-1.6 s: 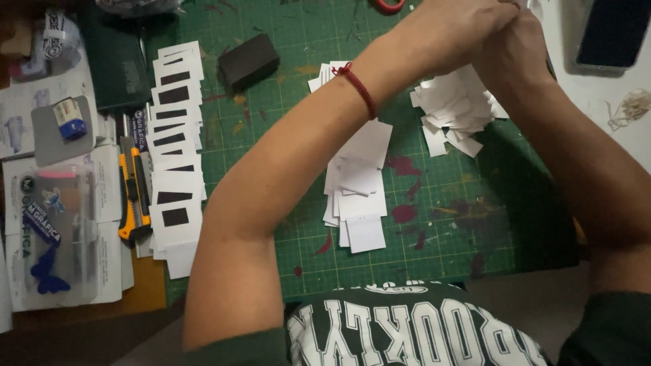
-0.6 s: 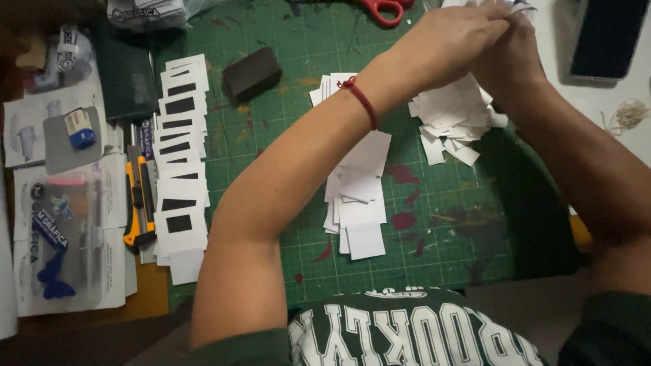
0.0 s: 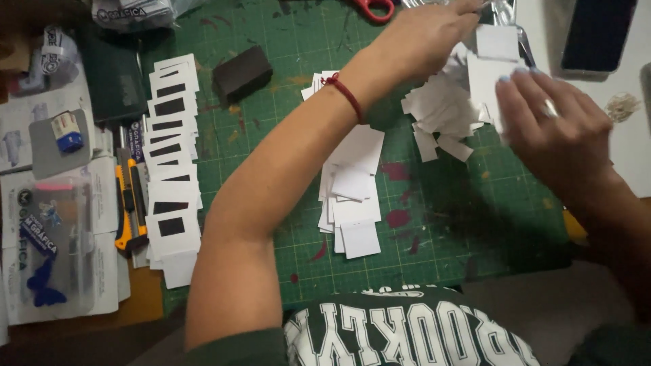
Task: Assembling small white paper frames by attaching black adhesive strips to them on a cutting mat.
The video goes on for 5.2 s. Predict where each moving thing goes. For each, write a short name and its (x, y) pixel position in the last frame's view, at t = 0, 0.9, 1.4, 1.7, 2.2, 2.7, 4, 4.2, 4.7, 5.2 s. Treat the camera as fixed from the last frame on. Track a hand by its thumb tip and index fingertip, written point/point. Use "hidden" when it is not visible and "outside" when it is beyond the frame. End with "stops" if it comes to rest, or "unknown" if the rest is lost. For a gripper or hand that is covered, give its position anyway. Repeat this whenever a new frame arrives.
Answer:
stack of white cards with small pads: (496, 76) (365, 282) (338, 220) (320, 210) (296, 205) (296, 205) (277, 202) (257, 199) (257, 198) (264, 201)
white card with small pad: hidden (439, 69) (439, 69) (439, 69) (439, 69) (439, 62) (501, 87) (516, 116) (429, 132) (402, 170)
clear plastic bag with blue label: (488, 10) (463, 59) (463, 59) (463, 59) (464, 51) (465, 45) (458, 50) stops
left hand: (433, 47)/(469, 27) (366, 273)/(395, 264) (317, 234)/(326, 209) (302, 227)/(307, 205) (280, 222)/(283, 195) (279, 223)/(282, 197) (263, 218)/(264, 194) (238, 216)/(240, 191) (246, 216)/(243, 192) (250, 218)/(250, 194)
right hand: (501, 89)/(505, 81) (415, 282)/(396, 296) (480, 96)/(480, 83) (466, 98)/(467, 68) (486, 90)/(469, 70) (466, 93)/(464, 58) (539, 106)/(541, 103) (551, 134)/(552, 115) (481, 110)/(478, 98) (405, 137)/(387, 133)

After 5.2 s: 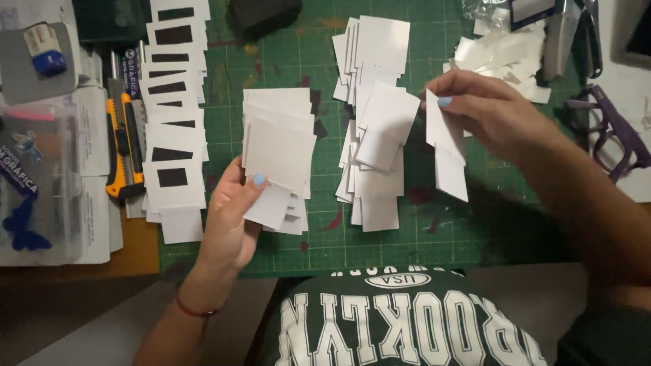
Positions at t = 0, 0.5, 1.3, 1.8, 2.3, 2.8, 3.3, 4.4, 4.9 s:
stack of white cards with small pads: (279, 160) (286, 163) (296, 163) (311, 166) (342, 168) (471, 155) (428, 118) stops
white card with small pad: (446, 142) (450, 97) (421, 59) stops
pile of white backing paper scraps: (498, 61) (498, 61) (498, 61) (523, 72) (516, 72) stops
left hand: (263, 178)/(262, 150) (270, 179)/(267, 152) (277, 179)/(279, 155) (289, 182)/(290, 154) (319, 185)/(319, 156) (397, 203)/(398, 149) (359, 168)/(370, 146) (340, 156)/(343, 129) (355, 190)/(361, 174)
right hand: (446, 105)/(427, 99) (461, 51)/(448, 42) (472, 7)/outside (467, 95)/(458, 59) (469, 93)/(459, 66) (483, 136)/(463, 106) (459, 102)/(482, 28) (425, 227)/(420, 167) (428, 220)/(429, 161)

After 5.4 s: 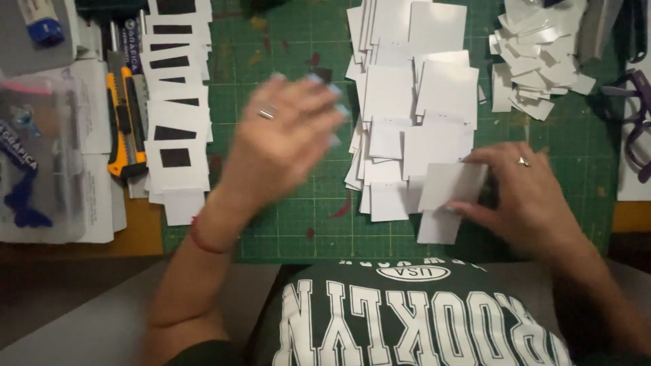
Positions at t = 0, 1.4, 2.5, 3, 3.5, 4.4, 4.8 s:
white card with small pad: (448, 198) (417, 184) stops
black adhesive strip: hidden (358, 121) (419, 127) (427, 112) (424, 116) stops
left hand: (338, 135)/(342, 113) (341, 127)/(348, 123) (406, 148)/(410, 102) (413, 165)/(424, 106) (420, 185)/(424, 108) (430, 205)/(415, 108) (430, 209)/(414, 111)
right hand: (458, 211)/(469, 160) (417, 126)/(412, 104) (438, 123)/(429, 120) (430, 113)/(431, 111) (426, 114)/(430, 104) (423, 119)/(426, 111) (426, 123)/(424, 114)

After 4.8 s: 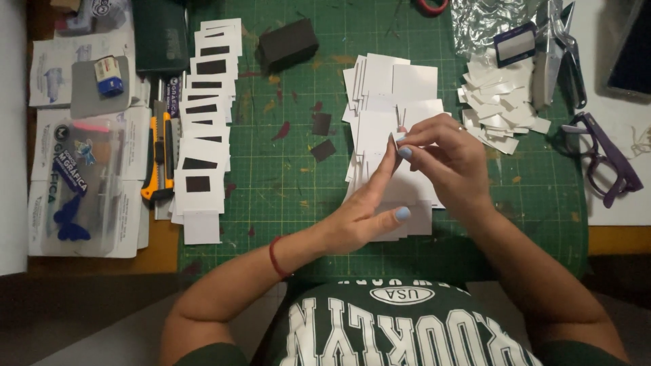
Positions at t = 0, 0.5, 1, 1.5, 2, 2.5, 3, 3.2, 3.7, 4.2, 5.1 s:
black adhesive strip: (396, 144) (401, 146) (400, 145) (400, 145) (397, 145) (396, 145) (395, 144) (394, 144) (399, 146) (397, 145) (388, 164)
left hand: (406, 216)/(393, 141) (407, 218)/(399, 143) (406, 215)/(400, 137) (405, 216)/(399, 138) (403, 213)/(396, 135) (410, 218)/(396, 137) (412, 218)/(397, 137) (412, 217)/(393, 134) (409, 213)/(397, 135) (406, 214)/(397, 135) (385, 165)/(387, 151)
right hand: (403, 151)/(401, 144) (410, 144)/(405, 142) (403, 149)/(404, 147) (406, 148)/(404, 147) (404, 151)/(403, 144) (402, 150)/(402, 144) (402, 151)/(401, 143) (400, 152)/(399, 144) (405, 147)/(404, 145) (405, 154)/(403, 147) (391, 170)/(391, 166)

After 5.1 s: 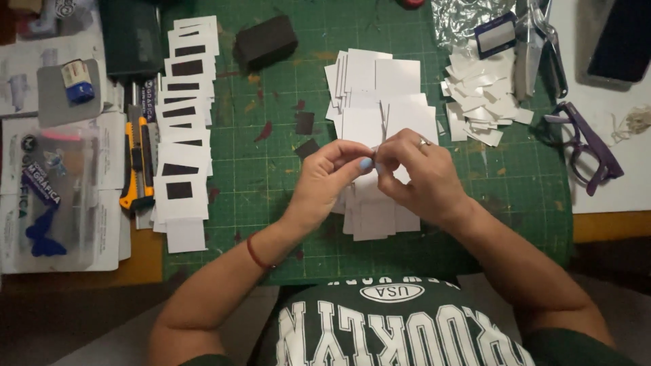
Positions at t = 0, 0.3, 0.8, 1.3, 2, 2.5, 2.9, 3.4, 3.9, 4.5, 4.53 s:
black adhesive strip: (373, 159) (370, 156) (369, 152) (357, 133) (381, 143) (379, 177) (376, 172) stops
left hand: (370, 160)/(371, 145) (363, 153)/(367, 148) (362, 152)/(365, 149) (335, 137)/(338, 136) (355, 158)/(362, 163) (364, 215)/(357, 149) stops
right hand: (377, 165)/(375, 161) (383, 159)/(377, 159) (377, 159)/(377, 151) (532, 63)/(552, 35) (393, 134)/(408, 149) (390, 166)/(388, 168) (387, 161)/(387, 163) (385, 162)/(384, 161) (380, 163)/(385, 160) (379, 160)/(395, 162) (378, 160)/(395, 162)

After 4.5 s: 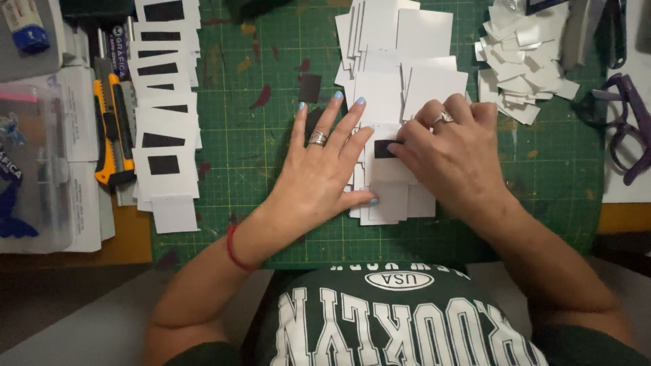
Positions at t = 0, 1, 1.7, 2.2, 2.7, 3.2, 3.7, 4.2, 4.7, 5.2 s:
white card with small pad: (389, 173) (391, 181) (176, 173) outside outside outside stops
black adhesive strip: (388, 148) (392, 173) (157, 152) outside outside outside stops
black adhesive strip: (309, 88) (309, 88) (309, 88) (309, 88) (309, 88) (308, 85) (311, 89) (361, 113) (410, 139) (412, 116)
left hand: (373, 198)/(368, 128) (387, 170)/(393, 154) (140, 138)/(156, 125) outside outside (306, 96)/(298, 71) (301, 96)/(305, 78) (350, 126)/(362, 111) (397, 151)/(405, 122) (390, 159)/(407, 110)
right hand: (395, 137)/(416, 141) (398, 168)/(404, 172) (407, 165)/(398, 161) (410, 160)/(398, 154) (416, 151)/(405, 143) (418, 145)/(409, 135) (419, 143)/(408, 134) (418, 136)/(404, 121) (426, 134)/(410, 133) (422, 115)/(419, 104)

